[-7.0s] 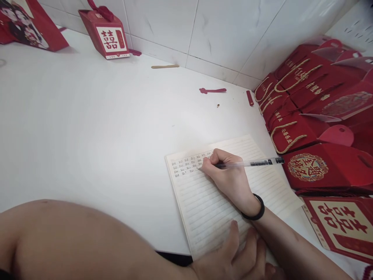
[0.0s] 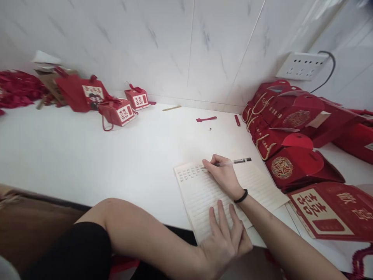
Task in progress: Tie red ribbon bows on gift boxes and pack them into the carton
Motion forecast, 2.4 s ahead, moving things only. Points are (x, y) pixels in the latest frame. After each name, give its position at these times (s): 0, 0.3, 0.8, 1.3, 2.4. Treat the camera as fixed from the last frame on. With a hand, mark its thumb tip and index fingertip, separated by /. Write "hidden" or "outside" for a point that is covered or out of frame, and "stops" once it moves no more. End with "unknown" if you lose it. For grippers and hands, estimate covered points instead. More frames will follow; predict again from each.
clear pen with black cap: (230, 163) (229, 164) (228, 164) (229, 164) (248, 155)
left hand: (240, 231)/(239, 223) (239, 234)/(238, 223) (236, 242)/(242, 228) (241, 237)/(231, 221) (223, 178)/(218, 165)
right hand: (203, 160)/(213, 169) (204, 162)/(214, 169) (204, 164)/(214, 171) (206, 165)/(215, 171) (223, 146)/(231, 158)

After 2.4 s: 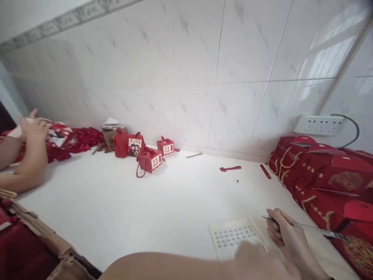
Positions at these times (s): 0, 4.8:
left hand: (278, 261)/(263, 235) (139, 148)/(142, 138)

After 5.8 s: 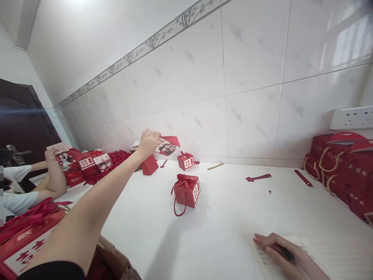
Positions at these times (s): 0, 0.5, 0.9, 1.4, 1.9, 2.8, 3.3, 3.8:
clear pen with black cap: (287, 254) outside (326, 270) (314, 266) (318, 268) outside (322, 279) outside
red gift box with cartoon wedding couple: (165, 146) (255, 271) (268, 237) (269, 239) (271, 240) (285, 256) (288, 257) (288, 257)
left hand: (157, 137)/(159, 137) (295, 251)/(297, 251) (262, 178)/(260, 179) (267, 208)/(266, 205) (269, 211)/(270, 206) (281, 229)/(294, 222) (280, 226)/(293, 217) (278, 223)/(290, 217)
right hand: (263, 243)/(263, 254) (274, 270)/(269, 251) (282, 225)/(274, 213) (277, 225)/(280, 217) (277, 225)/(279, 219) (289, 232)/(293, 223) (292, 226)/(295, 223) (291, 225)/(299, 224)

